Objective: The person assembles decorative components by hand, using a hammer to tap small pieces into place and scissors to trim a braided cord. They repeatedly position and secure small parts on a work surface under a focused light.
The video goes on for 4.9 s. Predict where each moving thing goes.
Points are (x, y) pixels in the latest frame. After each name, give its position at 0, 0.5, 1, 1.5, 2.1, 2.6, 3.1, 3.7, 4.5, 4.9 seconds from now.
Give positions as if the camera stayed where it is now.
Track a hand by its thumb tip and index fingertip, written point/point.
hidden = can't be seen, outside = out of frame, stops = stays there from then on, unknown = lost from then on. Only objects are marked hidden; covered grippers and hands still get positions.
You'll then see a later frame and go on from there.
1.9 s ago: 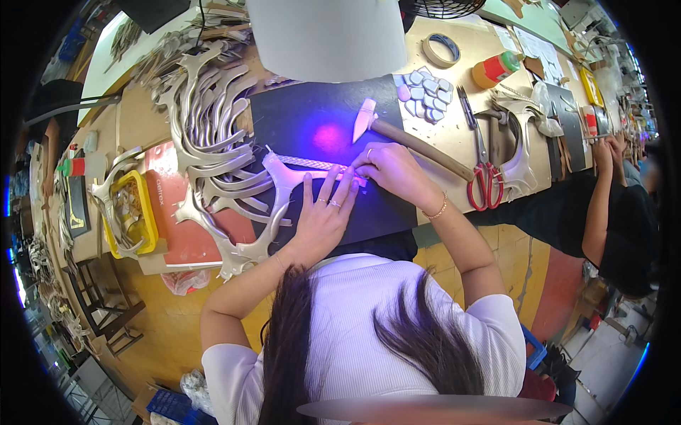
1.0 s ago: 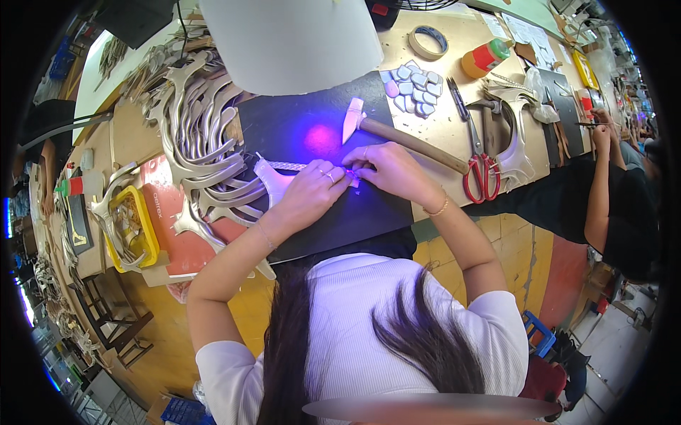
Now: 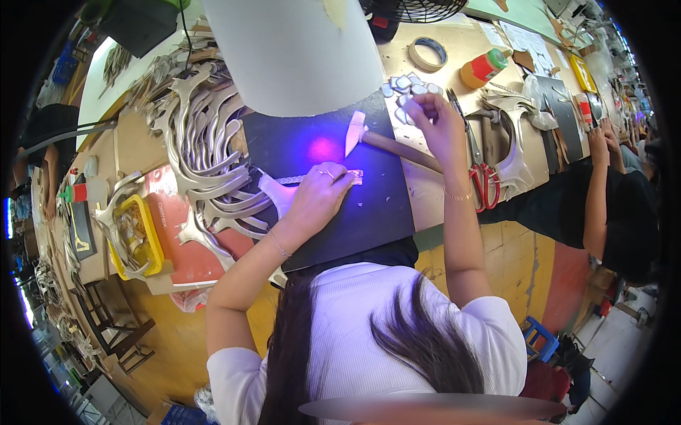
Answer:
small grey oval patch: hidden hidden hidden (390, 157) (362, 181) (362, 180) (363, 178) hidden hidden (360, 179)
right hand: (406, 111)/(410, 107) (392, 120)/(395, 116) (418, 109)/(424, 109) (392, 151)/(391, 144) (368, 185)/(370, 179) (369, 183)/(371, 177) (371, 192)/(375, 186) (371, 195)/(375, 188) (370, 191)/(373, 184) (364, 187)/(370, 180)

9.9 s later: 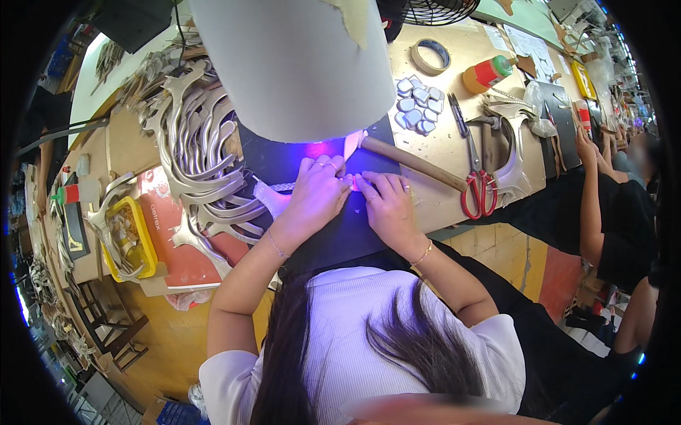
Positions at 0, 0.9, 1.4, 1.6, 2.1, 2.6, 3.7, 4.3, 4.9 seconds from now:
wooden-handled hammer: (403, 158) (400, 158) (404, 188) (402, 189) (408, 189) (404, 201) (398, 225) (403, 202) (408, 179)
right hand: (368, 195)/(358, 178) (373, 147)/(372, 124) (387, 179)/(384, 162) (385, 178)/(381, 162) (391, 185)/(387, 161) (384, 196)/(382, 169) (380, 214)/(375, 184) (384, 187)/(378, 162) (389, 160)/(383, 147)

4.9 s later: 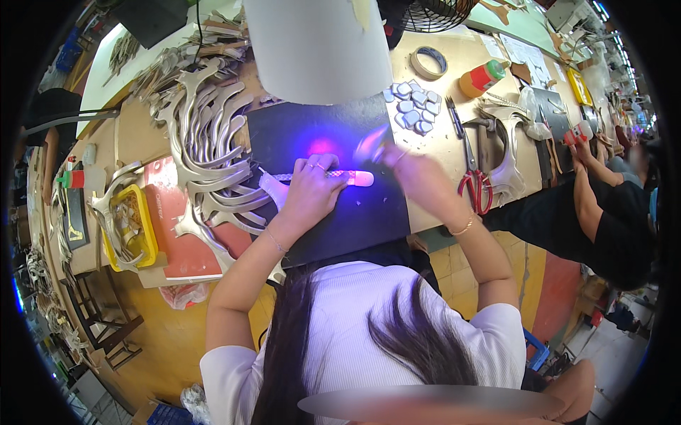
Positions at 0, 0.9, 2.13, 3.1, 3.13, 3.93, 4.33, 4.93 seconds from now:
wooden-handled hammer: (406, 170) (403, 211) (399, 149) (395, 152) (395, 151) (399, 191) (392, 179) (407, 150)
silver leather sandal upper: (277, 192) (277, 192) (293, 217) (120, 198) (132, 195) (274, 171) stops
braided metallic strip: (286, 176) (285, 176) (337, 218) hidden hidden hidden hidden hidden
small grey oval patch: (364, 178) (363, 177) (370, 223) hidden hidden (354, 162) stops
left hand: (343, 186)/(344, 178) (344, 187)/(344, 176) (334, 221)/(336, 212) (141, 228)/(117, 223) (176, 222)/(151, 212) (329, 187)/(332, 167) (328, 186)/(333, 167) (308, 185)/(307, 166)
right hand: (389, 155)/(383, 144) (377, 203)/(371, 178) (470, 193)/(483, 180) (384, 170)/(389, 156) (384, 164)/(389, 148) (375, 174)/(368, 148) (373, 172)/(367, 142) (382, 143)/(380, 130)

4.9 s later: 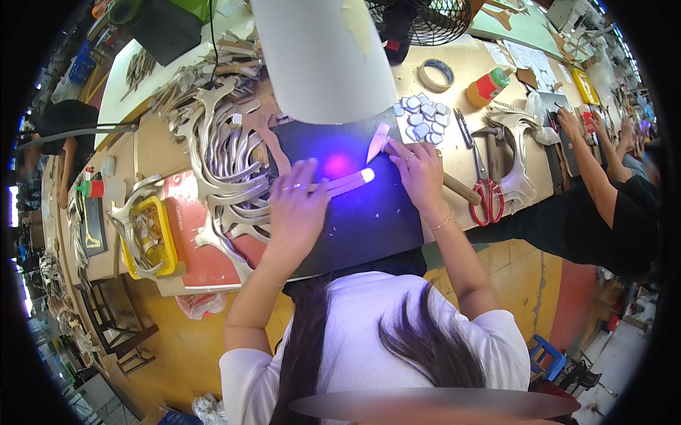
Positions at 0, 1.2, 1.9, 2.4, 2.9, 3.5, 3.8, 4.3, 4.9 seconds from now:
silver leather sandal upper: (287, 183) (547, 183) (518, 131) stops
silver leather sandal upper: (210, 235) (210, 235) (210, 235) (213, 228) (181, 272) (296, 194) (292, 190) hidden hidden
braided metallic strip: hidden hidden hidden hidden hidden hidden (325, 140) (294, 177) (299, 182)
left hand: (324, 199)/(323, 180) (323, 214)/(320, 171) (202, 236)/(185, 226) (213, 217)/(202, 218) (182, 242)/(173, 246) (347, 195)/(345, 174) (331, 168)/(338, 151) (319, 171)/(330, 167) (336, 184)/(336, 173)
right hand: (395, 157)/(391, 143) (448, 197)/(450, 180) (519, 133)/(535, 126) (462, 131)/(468, 114) (375, 111)/(373, 102) (368, 93)/(368, 89) (362, 151)/(360, 142) (484, 186)/(490, 172) (495, 208)/(501, 184)

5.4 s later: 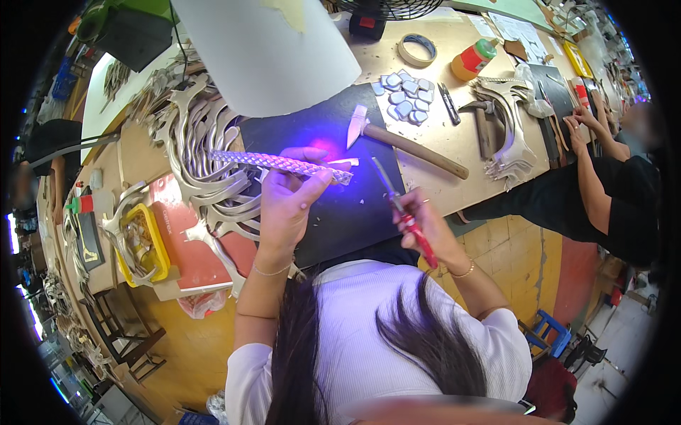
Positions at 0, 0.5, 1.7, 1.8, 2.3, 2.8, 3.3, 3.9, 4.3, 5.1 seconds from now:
red-handled scissors: (404, 216) (385, 213) (398, 224) (400, 224) (400, 226) (400, 225) (401, 222) (417, 207) (405, 212) (404, 203)
braided metallic strip: (281, 164) (284, 158) (283, 142) (293, 139) (298, 143) (295, 144) (298, 145) (292, 132) (303, 138) hidden
left hand: (325, 172)/(318, 151) (335, 170)/(329, 151) (315, 150)/(314, 149) (327, 153)/(323, 153) (340, 164)/(331, 164) (339, 167)/(328, 164) (338, 159)/(331, 161) (287, 120)/(318, 128) (314, 77)/(305, 76) (344, 156)/(346, 139)
right hand: (403, 242)/(400, 204) (384, 251)/(368, 214) (405, 272)/(395, 227) (410, 274)/(398, 229) (411, 271)/(396, 234) (409, 273)/(397, 232) (395, 265)/(410, 232) (413, 231)/(423, 226) (404, 238)/(415, 233) (393, 226)/(394, 212)

